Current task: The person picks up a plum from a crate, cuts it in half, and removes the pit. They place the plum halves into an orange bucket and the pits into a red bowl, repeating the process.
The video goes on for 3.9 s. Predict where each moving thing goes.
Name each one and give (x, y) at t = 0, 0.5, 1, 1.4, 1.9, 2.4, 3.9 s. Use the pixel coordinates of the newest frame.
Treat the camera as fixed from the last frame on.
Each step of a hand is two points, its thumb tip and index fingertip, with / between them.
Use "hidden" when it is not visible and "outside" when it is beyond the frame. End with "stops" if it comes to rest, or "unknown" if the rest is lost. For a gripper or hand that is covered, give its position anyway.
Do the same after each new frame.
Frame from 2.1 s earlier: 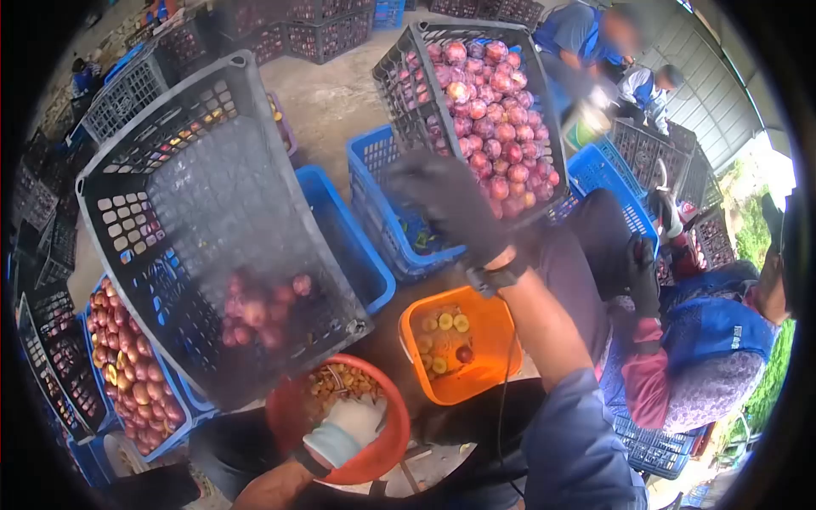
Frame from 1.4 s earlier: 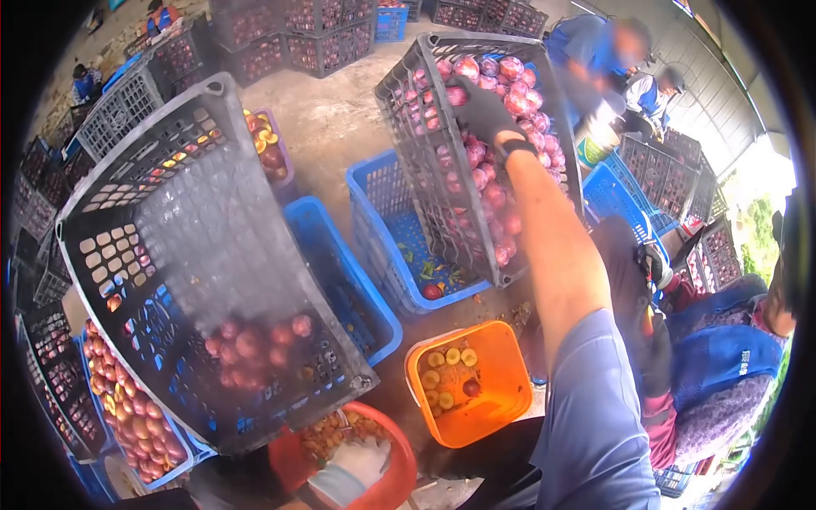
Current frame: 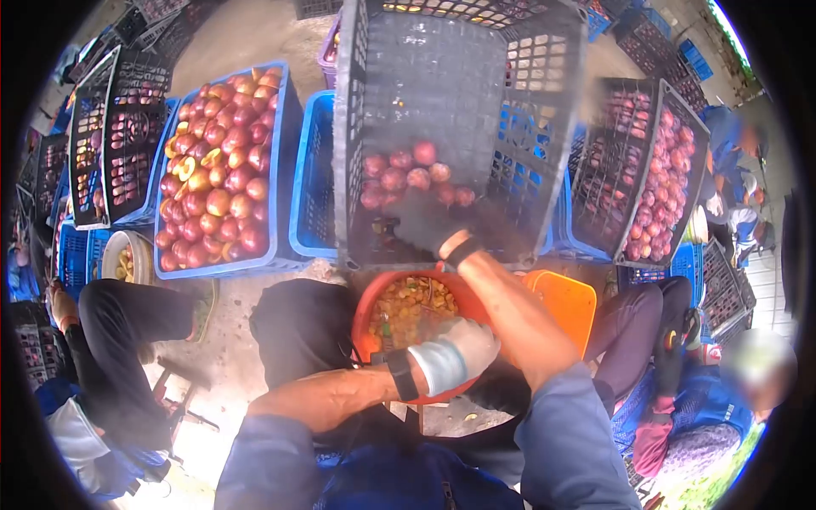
curved knife: hidden hidden hidden hidden (429, 298) hidden (589, 285)
left hand: (481, 352)/(478, 343) (466, 360)/(468, 349) (462, 354)/(462, 345) (455, 315)/(456, 297) (420, 194)/(429, 187) (424, 243)/(430, 209) (456, 168)/(468, 147)
right hand: (400, 211)/(393, 202) (439, 188)/(439, 180) (456, 216)/(456, 205) (485, 302)/(480, 306) (421, 319)/(422, 322) (427, 331)/(430, 330) (591, 317)/(580, 316)

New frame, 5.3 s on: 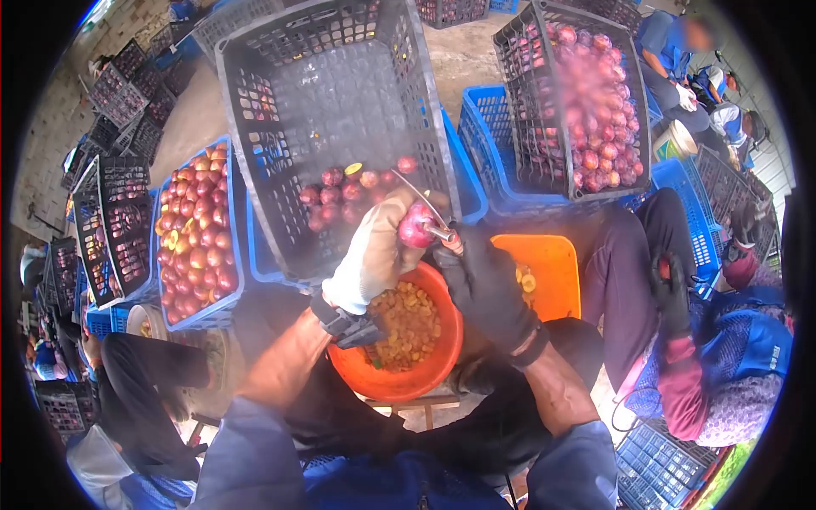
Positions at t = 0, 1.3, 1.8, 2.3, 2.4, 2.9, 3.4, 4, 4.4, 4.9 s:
curved knife: (437, 222) (444, 206) (446, 217) (439, 213) (438, 214) (429, 227) (426, 227) (419, 231) stops
red plum, cut to a half with pit: (416, 226) (393, 212) (395, 205) (411, 217) (410, 219) (406, 211) (400, 214) stops
left hand: (401, 189)/(438, 204) (377, 182)/(405, 205) (374, 205)/(406, 182) (405, 223)/(427, 193) (417, 234)/(430, 195) (403, 223)/(423, 192) (392, 217)/(422, 194) (403, 223)/(420, 193) (417, 237)/(424, 211) (408, 233)/(429, 213)
right hand: (440, 258)/(449, 234) (446, 239)/(428, 250) (432, 254)/(444, 234) (437, 254)/(445, 233) (437, 253)/(448, 234) (433, 268)/(446, 247) (429, 270)/(443, 252) (415, 266)/(433, 264) (414, 272)/(426, 256) (412, 274)/(424, 255)

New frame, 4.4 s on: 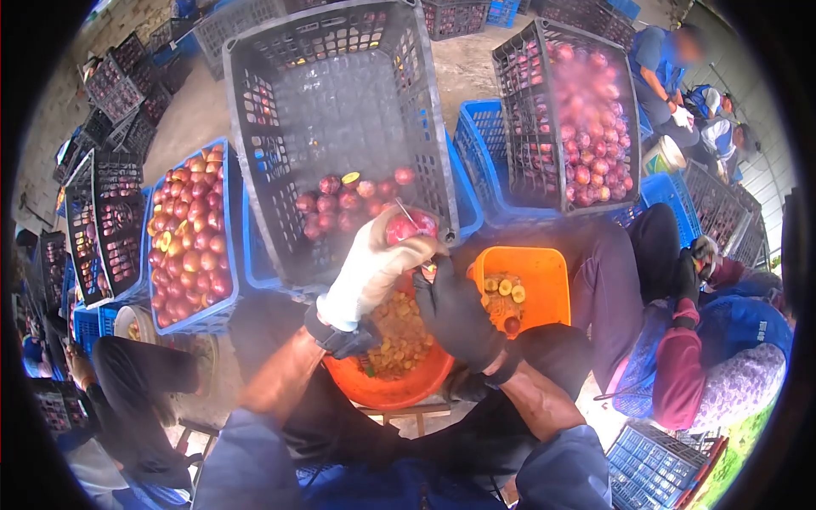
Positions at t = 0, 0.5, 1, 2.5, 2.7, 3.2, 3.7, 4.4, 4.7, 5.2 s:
curved knife: (422, 242) (421, 244) (423, 242) (427, 264) (431, 270) hidden hidden hidden hidden hidden
red plum, cut to a half with pit: (411, 229) (410, 230) (413, 236) (400, 233) (344, 199) (377, 253) (372, 265) (366, 281) (363, 287) (360, 293)
yellow-fleshed plum half: hidden hidden hidden hidden hidden hidden hidden hidden (425, 259) (437, 295)
left hand: (425, 248)/(431, 222) (416, 243)/(434, 224) (425, 252)/(437, 225) (411, 262)/(403, 203) (356, 201)/(361, 192) (366, 234)/(387, 241) (366, 247)/(369, 227) (378, 285)/(394, 269) (367, 256)/(383, 283) (365, 291)/(386, 287)
right hand: (417, 281)/(429, 266) (416, 284)/(427, 265) (415, 280)/(426, 278) (419, 293)/(423, 276) (419, 311)/(421, 301) (405, 250)/(412, 241) (368, 221)/(383, 229) (333, 311)/(334, 299) (402, 231)/(408, 237) (418, 277)/(415, 261)

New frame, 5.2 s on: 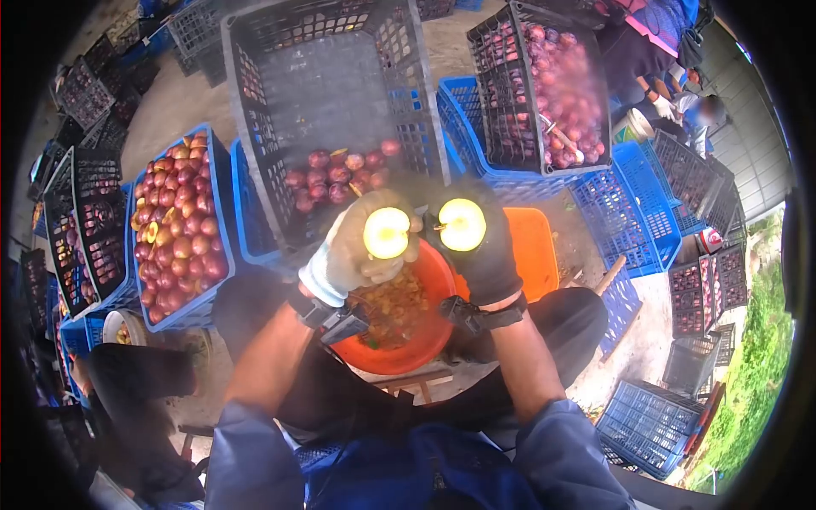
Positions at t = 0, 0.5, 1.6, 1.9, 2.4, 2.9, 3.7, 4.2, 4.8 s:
red plum, cut to a half with pit: (386, 232) (415, 249) hidden hidden (393, 276) (315, 252) (317, 259) (331, 268) (332, 275)
yellow-fleshed plum half: (460, 224) (450, 294) (469, 282) (443, 288) hidden hidden hidden hidden hidden
green-handled pitting tool: hidden hidden hidden hidden hidden hidden (415, 251) (379, 245) (361, 263)
left hand: (392, 228)/(410, 225) (419, 213)/(434, 244) (464, 287)/(449, 271) (444, 288)/(435, 288) (372, 260)/(390, 253) (303, 250)/(310, 224) (286, 236)/(324, 233) (294, 232)/(338, 248) (292, 239)/(341, 263)
right hand: (443, 209)/(438, 196) (447, 251)/(441, 253) (466, 274)/(459, 264) (447, 269)/(439, 263) (396, 257)/(387, 246) (374, 291)/(375, 289) (399, 282)/(399, 273) (382, 275)/(378, 254) (389, 277)/(381, 270)

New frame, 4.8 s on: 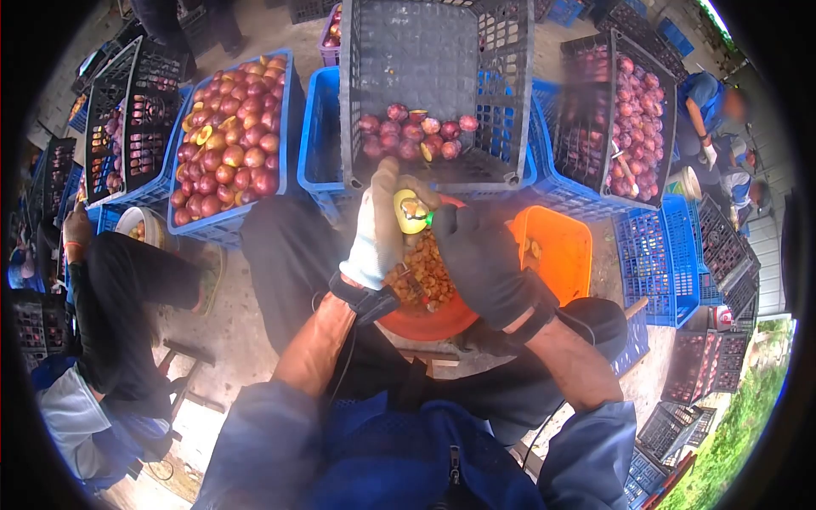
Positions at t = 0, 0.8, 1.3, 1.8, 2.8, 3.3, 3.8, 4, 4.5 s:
red plum, cut to a half with pit: (411, 210) (423, 210) (436, 217) (432, 221) (425, 227) (544, 259) (580, 244) (569, 231) (573, 233)
green-handled pitting tool: (425, 217) (435, 230) (438, 239) (466, 256) (449, 269) hidden hidden hidden hidden
left hand: (382, 163)/(422, 202) (414, 171)/(435, 196) (442, 193)/(445, 202) (457, 227)/(457, 222) (416, 186)/(433, 218) (556, 249)/(554, 248) (583, 234)/(588, 235) (573, 214)/(578, 218) (577, 222)/(578, 220)
right hand: (463, 230)/(460, 221) (429, 248)/(438, 243) (426, 256)/(425, 262) (453, 268)/(448, 270) (448, 285)/(445, 290) (425, 306)/(421, 302) (434, 286)/(426, 289) (423, 299)/(422, 300) (418, 294)/(416, 293)

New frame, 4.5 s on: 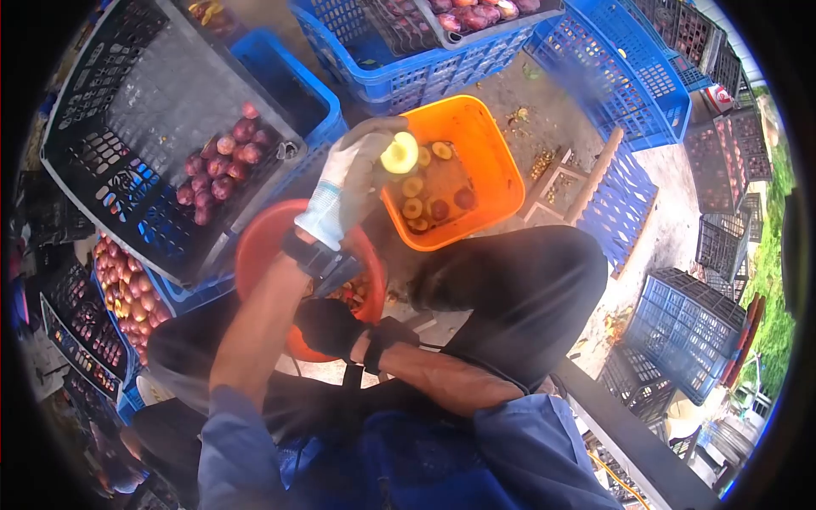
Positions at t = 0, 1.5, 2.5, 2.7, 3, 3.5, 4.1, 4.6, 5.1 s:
red plum, cut to a half with pit: (399, 153) (160, 199) (152, 306) (148, 303) (138, 286) (141, 300) (147, 304) (150, 302) (163, 304)
green-handled pitting tool: hidden (251, 247) (181, 319) (180, 316) (167, 285) (178, 299) (184, 305) (171, 327) (188, 323)
left hand: (388, 138)/(402, 124) (131, 185)/(164, 169) (117, 295)/(149, 268) (115, 295)/(141, 266) (122, 283)/(125, 249) (123, 296)/(126, 256) (124, 297)/(140, 273) (130, 288)/(150, 281) (131, 277)/(154, 275)
right hand: (304, 326)/(304, 324) (249, 283)/(247, 265) (189, 341)/(189, 319) (182, 341)/(190, 320) (175, 315)/(182, 310) (185, 318)/(188, 308) (194, 330)/(195, 317) (180, 355)/(191, 355) (199, 354)/(210, 348)

